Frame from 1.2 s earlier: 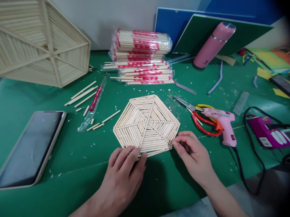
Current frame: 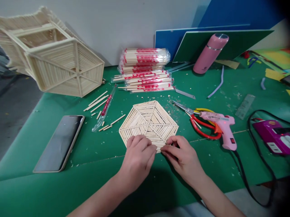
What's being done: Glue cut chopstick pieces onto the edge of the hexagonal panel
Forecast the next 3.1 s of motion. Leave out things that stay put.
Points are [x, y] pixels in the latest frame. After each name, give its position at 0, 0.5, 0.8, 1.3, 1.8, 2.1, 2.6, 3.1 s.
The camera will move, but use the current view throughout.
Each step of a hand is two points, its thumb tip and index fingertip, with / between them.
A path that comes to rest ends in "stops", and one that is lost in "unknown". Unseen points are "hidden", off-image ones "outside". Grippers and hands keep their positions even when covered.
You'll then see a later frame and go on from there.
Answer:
pink hot glue gun: [223, 124] [223, 124] [223, 124] [223, 124] [223, 124] [223, 124] [222, 122] [237, 112]
right hand: [166, 151]/[161, 151] [165, 150]/[163, 153] [164, 149]/[163, 153] [165, 150]/[163, 153] [164, 149]/[162, 154] [187, 140]/[181, 133] [222, 134]/[227, 127] [236, 122]/[239, 119]

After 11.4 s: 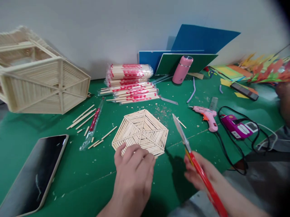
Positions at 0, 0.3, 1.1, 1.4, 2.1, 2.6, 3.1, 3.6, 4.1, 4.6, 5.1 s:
red and yellow handled scissors: [188, 148] [190, 129] stops
cut wooden chopstick piece: [156, 154] [153, 156] [153, 155] [146, 159] [143, 161] [144, 161] [144, 161] [149, 157] [151, 157] stops
left hand: [152, 159]/[156, 162] [146, 154]/[149, 160] [151, 156]/[152, 162] [139, 161]/[144, 160] [133, 168]/[136, 165] [135, 169]/[139, 166] [136, 169]/[140, 167] [139, 168]/[141, 162] [145, 170]/[149, 163] stops
right hand: [186, 179]/[183, 171] [197, 141]/[199, 131] [160, 157]/[154, 156] [157, 159]/[152, 159] [154, 157]/[152, 161] [155, 157]/[153, 161] [153, 158]/[152, 161] [163, 156]/[159, 154] [161, 159]/[155, 158] [160, 160]/[155, 162] [168, 153]/[162, 149]

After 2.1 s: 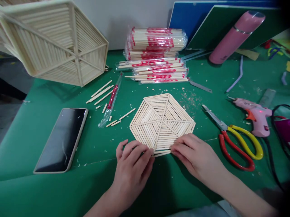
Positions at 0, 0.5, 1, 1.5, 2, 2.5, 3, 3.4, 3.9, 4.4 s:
cut wooden chopstick piece: [164, 151] [164, 151] [164, 151] [171, 149] [172, 148] [172, 148] [175, 148] [173, 152] [173, 152] [169, 155]
left hand: [152, 156]/[155, 154] [153, 158]/[158, 156] [154, 157]/[158, 156] [159, 158]/[162, 153] [163, 160]/[169, 154] [163, 160]/[169, 154] [164, 159]/[169, 153] [144, 151]/[145, 146] [153, 157]/[156, 155] [146, 149]/[150, 148]
right hand: [176, 150]/[172, 152] [177, 150]/[173, 153] [175, 150]/[172, 153] [188, 151]/[182, 148] [184, 154]/[176, 151] [182, 155]/[176, 154] [194, 150]/[188, 144] [197, 146]/[195, 141] [196, 147]/[195, 141] [185, 153]/[179, 148]

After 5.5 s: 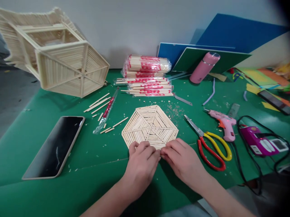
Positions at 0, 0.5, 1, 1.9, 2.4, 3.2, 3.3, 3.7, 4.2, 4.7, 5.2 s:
red and yellow handled scissors: [201, 134] [201, 135] [206, 133] [171, 162] [172, 168] [174, 171] [174, 171] [173, 170] [174, 173] stops
cut wooden chopstick piece: [160, 151] [149, 141] [148, 144] [149, 146] [153, 152] [155, 152] [158, 156] [157, 156] [160, 159] stops
left hand: [159, 155]/[161, 156] [152, 142]/[155, 145] [153, 142]/[153, 144] [152, 148]/[153, 147] [155, 154]/[159, 156] [155, 156]/[159, 161] [156, 157]/[162, 162] [157, 157]/[161, 163] [160, 161]/[163, 170] [159, 165]/[166, 169] [159, 164]/[167, 170]
right hand: [163, 154]/[162, 157] [216, 146]/[216, 139] [214, 145]/[213, 142] [180, 194]/[177, 156] [175, 198]/[174, 163] [175, 193]/[173, 177] [175, 192]/[173, 174] [175, 196]/[169, 173] [175, 198]/[173, 176] [179, 196]/[175, 172] [179, 196]/[176, 175]

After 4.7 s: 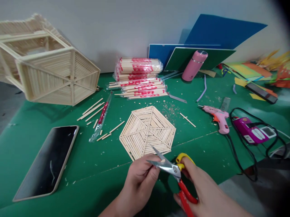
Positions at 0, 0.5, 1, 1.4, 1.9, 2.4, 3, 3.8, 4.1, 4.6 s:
red and yellow handled scissors: [176, 171] [176, 170] [177, 169] [179, 176] [179, 175] [188, 146] [194, 124] stops
cut wooden chopstick piece: [160, 163] [160, 161] [160, 165] [162, 171] [163, 168] [162, 168] [157, 149] [155, 153] [158, 160] [155, 160]
left hand: [159, 166]/[166, 169] [160, 165]/[168, 169] [164, 171]/[164, 173] [167, 173]/[167, 185] [166, 175]/[167, 181] [170, 168]/[170, 178] [159, 159]/[164, 147] [158, 152]/[160, 160] [160, 157]/[162, 166] [159, 157]/[161, 166]
right hand: [182, 193]/[176, 170] [182, 193]/[177, 173] [181, 193]/[180, 168] [188, 195]/[183, 179] [187, 195]/[180, 172] [188, 158]/[190, 153] [185, 152]/[181, 144] [164, 157]/[160, 156] [158, 152]/[155, 155] [157, 151]/[154, 156]

